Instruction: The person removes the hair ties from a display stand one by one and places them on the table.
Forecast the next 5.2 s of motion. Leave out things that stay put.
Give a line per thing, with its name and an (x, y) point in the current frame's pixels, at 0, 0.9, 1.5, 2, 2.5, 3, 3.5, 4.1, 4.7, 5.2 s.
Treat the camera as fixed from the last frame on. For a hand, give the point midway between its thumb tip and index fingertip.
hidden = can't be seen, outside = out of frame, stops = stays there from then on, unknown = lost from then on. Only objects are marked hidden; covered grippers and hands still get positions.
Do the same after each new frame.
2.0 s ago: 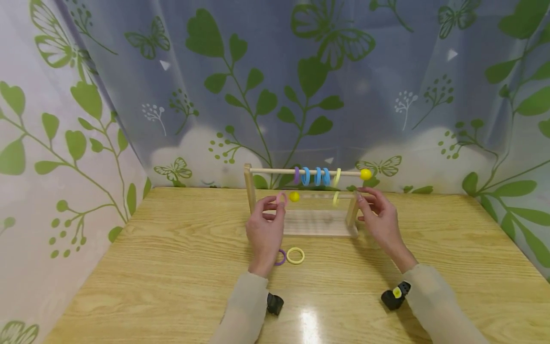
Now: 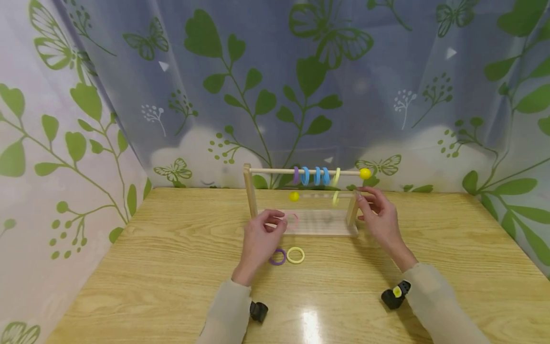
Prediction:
pink hair tie: (291, 222) (307, 233) (314, 246) (314, 252) (315, 254) stops
left hand: (285, 217) (301, 227) (309, 237) (310, 241) (311, 243) (310, 245) (310, 243) (315, 228) (325, 212) (329, 206)

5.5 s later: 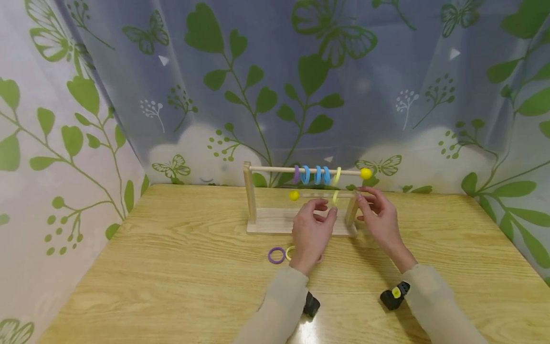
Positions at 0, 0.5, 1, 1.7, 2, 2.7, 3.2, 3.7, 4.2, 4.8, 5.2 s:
yellow hair tie: (335, 198) (335, 198) (335, 197) (334, 196) (330, 196) (322, 194) (316, 194) (308, 194) (302, 194) (293, 193) (285, 193)
left hand: (330, 203) (333, 201) (333, 200) (331, 200) (329, 200) (321, 198) (314, 198) (308, 198) (302, 198) (293, 196) (285, 197)

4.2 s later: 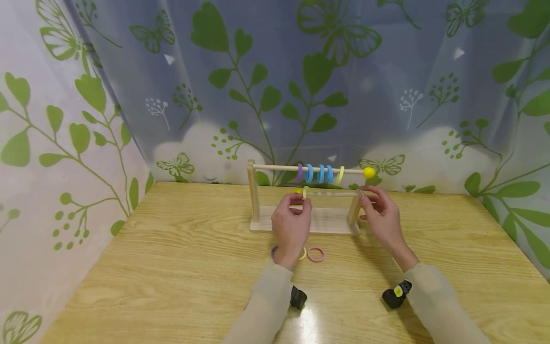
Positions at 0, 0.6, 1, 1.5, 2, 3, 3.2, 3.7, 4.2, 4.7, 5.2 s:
yellow hair tie: (305, 193) (296, 191) (289, 191) (285, 195) (284, 201) (296, 212) (300, 216) (313, 221) (326, 230) (332, 237) (336, 247)
left hand: (305, 197) (297, 195) (289, 195) (283, 197) (279, 200) (289, 209) (293, 212) (305, 216) (318, 223) (325, 229) (328, 237)

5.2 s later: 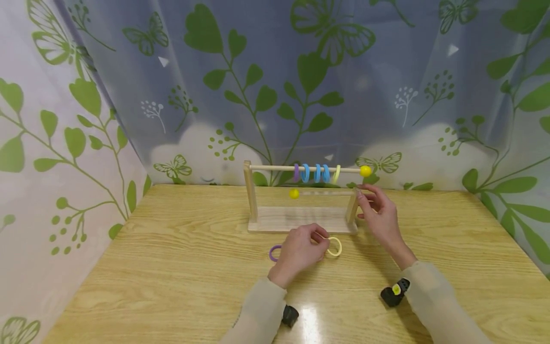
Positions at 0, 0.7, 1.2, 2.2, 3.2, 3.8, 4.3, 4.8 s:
left hand: (326, 236) (325, 240) (324, 242) (306, 220) (278, 194) (267, 181) (251, 166) (250, 162)
right hand: (354, 190) (354, 190) (355, 190) (354, 189) (351, 191) (344, 189) (338, 187) (336, 183)

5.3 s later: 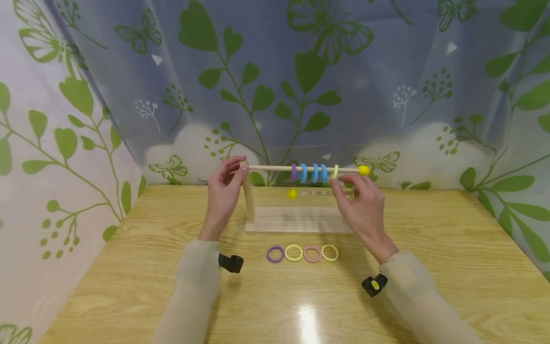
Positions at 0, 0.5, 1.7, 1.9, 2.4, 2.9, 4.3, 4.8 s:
yellow hair tie: (335, 173) (336, 172) (342, 172) (344, 172) (351, 171) (357, 171) (371, 176) (369, 184)
right hand: (332, 181) (333, 181) (343, 177) (346, 176) (352, 177) (356, 178) (371, 179) (371, 186)

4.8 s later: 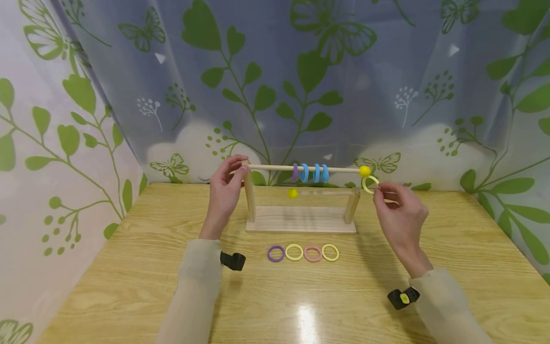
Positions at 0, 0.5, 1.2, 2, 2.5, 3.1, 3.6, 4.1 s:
yellow hair tie: (370, 184) (369, 195) (361, 215) (358, 231) (356, 241) (352, 249) (349, 252) (348, 254)
right hand: (372, 186) (371, 196) (366, 214) (360, 227) (357, 235) (354, 243) (350, 247) (350, 247)

